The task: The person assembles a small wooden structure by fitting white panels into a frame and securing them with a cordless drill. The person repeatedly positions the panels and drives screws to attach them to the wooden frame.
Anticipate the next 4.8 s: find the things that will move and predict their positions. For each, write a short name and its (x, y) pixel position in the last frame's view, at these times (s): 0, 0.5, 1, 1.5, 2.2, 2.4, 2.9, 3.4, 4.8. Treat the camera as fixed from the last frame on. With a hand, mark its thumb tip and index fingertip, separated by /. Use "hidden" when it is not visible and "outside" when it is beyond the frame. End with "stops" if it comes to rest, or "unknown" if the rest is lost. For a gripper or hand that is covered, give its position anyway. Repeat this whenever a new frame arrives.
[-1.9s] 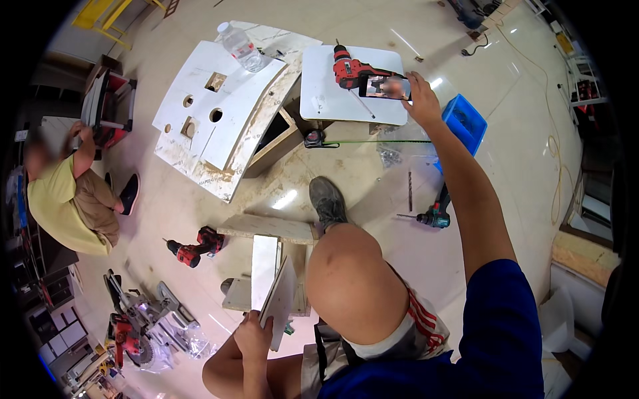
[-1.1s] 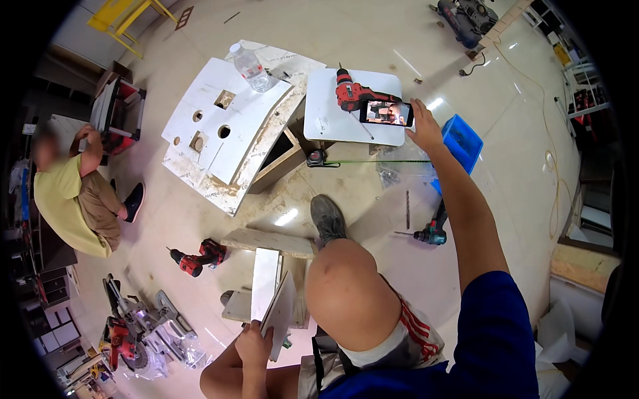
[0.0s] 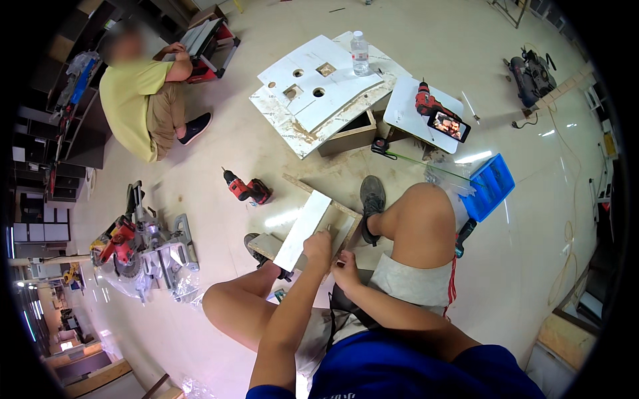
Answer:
small white rectangular panel: (327, 227) (321, 232) (317, 227) (315, 226) (313, 226) (319, 223) (312, 237) (300, 232) (313, 227)
left hand: (325, 240)/(323, 238) (312, 250)/(304, 245) (311, 245)/(305, 242) (307, 240)/(301, 231) (305, 240)/(301, 231) (310, 239)/(304, 228) (305, 247)/(300, 237) (302, 241)/(295, 227) (302, 239)/(293, 223)
right hand: (329, 264)/(341, 252) (327, 258)/(331, 266) (325, 255)/(331, 263) (325, 257)/(331, 264) (319, 260)/(324, 268) (326, 238)/(326, 242) (318, 226)/(308, 225) (319, 223)/(323, 221) (414, 318)/(414, 312)

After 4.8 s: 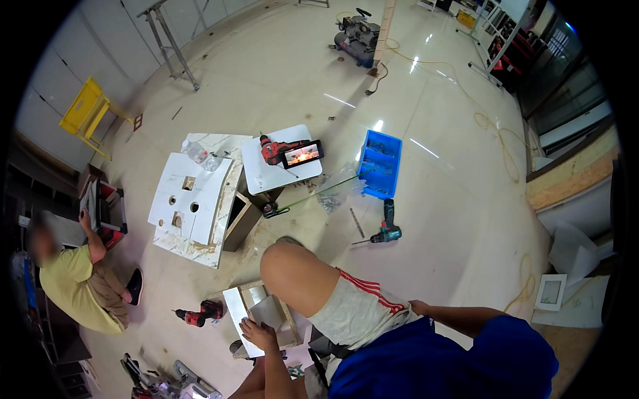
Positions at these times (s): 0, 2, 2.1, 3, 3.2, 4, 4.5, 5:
left hand: (263, 325)/(247, 319) (257, 301)/(249, 296) (259, 304)/(249, 297) (262, 315)/(255, 311) (266, 317)/(256, 313) (263, 323)/(248, 318) (259, 323)/(245, 319) (265, 324)/(256, 319)
right hand: (404, 310)/(401, 305) (287, 269)/(278, 233) (295, 269)/(289, 231) (361, 296)/(358, 259) (367, 305)/(364, 259) (353, 316)/(351, 271) (352, 315)/(355, 270) (351, 314)/(356, 268)

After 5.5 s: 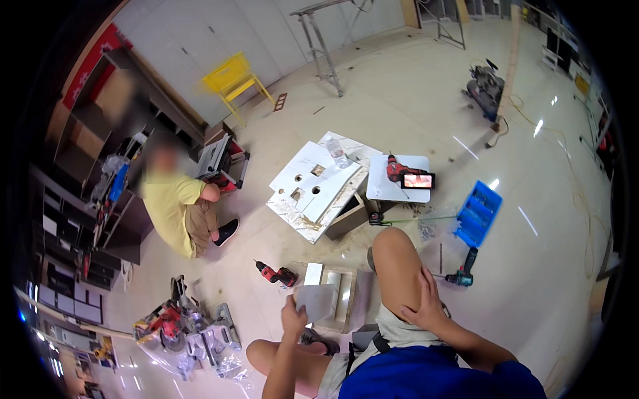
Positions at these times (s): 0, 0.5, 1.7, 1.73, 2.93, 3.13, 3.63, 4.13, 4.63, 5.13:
small white rectangular panel: (315, 302) (287, 285) (195, 122) (192, 107) (330, 50) (334, 65) (392, 117) (407, 58) (457, 47) (552, 95)
left hand: (302, 306)/(296, 299) (265, 306)/(259, 311) (158, 121)/(147, 124) (157, 107)/(146, 112) (331, 50)/(327, 51) (343, 61)/(341, 62) (397, 100)/(395, 104) (414, 45)/(417, 45) (463, 42)/(470, 43) (552, 74)/(562, 76)
right hand: (403, 308)/(418, 274) (414, 275)/(398, 273) (490, 330)/(486, 335) (494, 303)/(491, 307) (409, 37)/(410, 41) (393, 44)/(394, 45) (351, 75)/(352, 70) (366, 57)/(370, 53) (334, 54)/(337, 53) (364, 105)/(361, 106)

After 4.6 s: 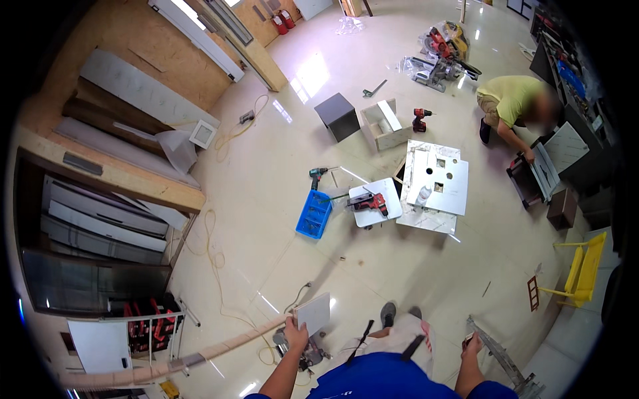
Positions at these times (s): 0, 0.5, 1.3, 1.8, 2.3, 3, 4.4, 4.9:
small white rectangular panel: (313, 315) (229, 250) (227, 105) (287, 52) (339, 30) (401, 39) (405, 111) (408, 104)
thin dark pencil: (466, 341) hidden hidden hidden (339, 145) (307, 126) (353, 175) (366, 164)
left hand: (303, 323)/(294, 319) (216, 265)/(206, 261) (215, 114)/(213, 109) (273, 59)/(271, 54) (325, 24)/(328, 18) (394, 31)/(401, 28) (398, 101)/(396, 100) (378, 109)/(382, 112)
right hand: (477, 330)/(473, 336) (411, 226)/(415, 230) (300, 268)/(299, 277) (336, 157)/(334, 166) (344, 128)/(346, 141) (312, 121)/(307, 130) (355, 168)/(354, 177) (368, 161)/(365, 166)

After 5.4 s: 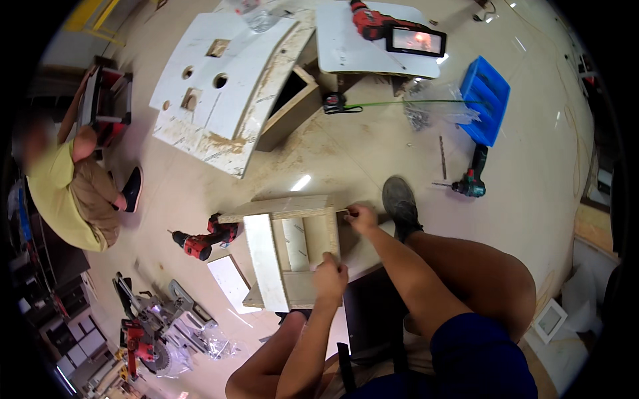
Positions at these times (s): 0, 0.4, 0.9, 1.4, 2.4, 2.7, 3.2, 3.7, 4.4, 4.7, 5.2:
small white rectangular panel: (232, 283) (232, 283) (232, 283) (232, 283) (232, 283) (241, 286) (236, 284) (220, 304) (212, 370) (319, 295) (329, 254)
thin dark pencil: (342, 210) (340, 214) hidden hidden hidden hidden hidden hidden (378, 279) hidden hidden
left hand: (341, 263)/(331, 260) (340, 260)/(328, 258) (341, 260)/(327, 256) (341, 263)/(328, 262) (204, 307)/(198, 305) (245, 289)/(225, 289) (247, 278)/(222, 281) (222, 308)/(214, 307) (225, 382)/(209, 369) (324, 315)/(311, 300) (287, 279)/(275, 264)
right hand: (344, 217)/(346, 208) (345, 217)/(345, 210) (342, 226)/(340, 212) (344, 226)/(339, 213) (492, 221)/(486, 200) (460, 282)/(475, 245) (409, 235)/(407, 218) (393, 233)/(379, 229) (365, 290)/(356, 278) (316, 299)/(318, 290) (329, 261)/(331, 252)

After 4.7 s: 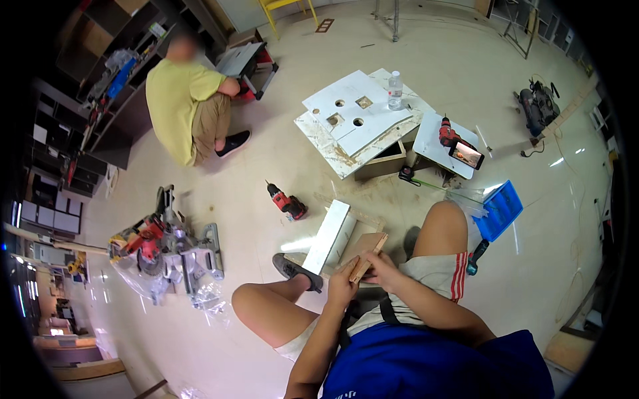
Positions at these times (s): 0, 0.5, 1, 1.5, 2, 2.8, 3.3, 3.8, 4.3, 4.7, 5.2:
small white rectangular panel: (363, 255) (368, 252) (358, 249) (348, 269) (357, 275) (363, 270) (366, 270) (361, 271) (358, 272) (354, 272) (348, 276)
left hand: (357, 273)/(357, 256) (336, 250)/(333, 238) (324, 249)/(324, 253) unknown
right hand: (365, 252)/(362, 255) (366, 255)/(369, 252) (351, 259)/(354, 253) (363, 245)/(353, 250) (361, 244)/(357, 247) (363, 232)/(362, 237) (364, 236)/(360, 241) (362, 239)/(356, 244) (361, 232)/(355, 236) (358, 234)/(352, 238) (351, 248)/(354, 253)

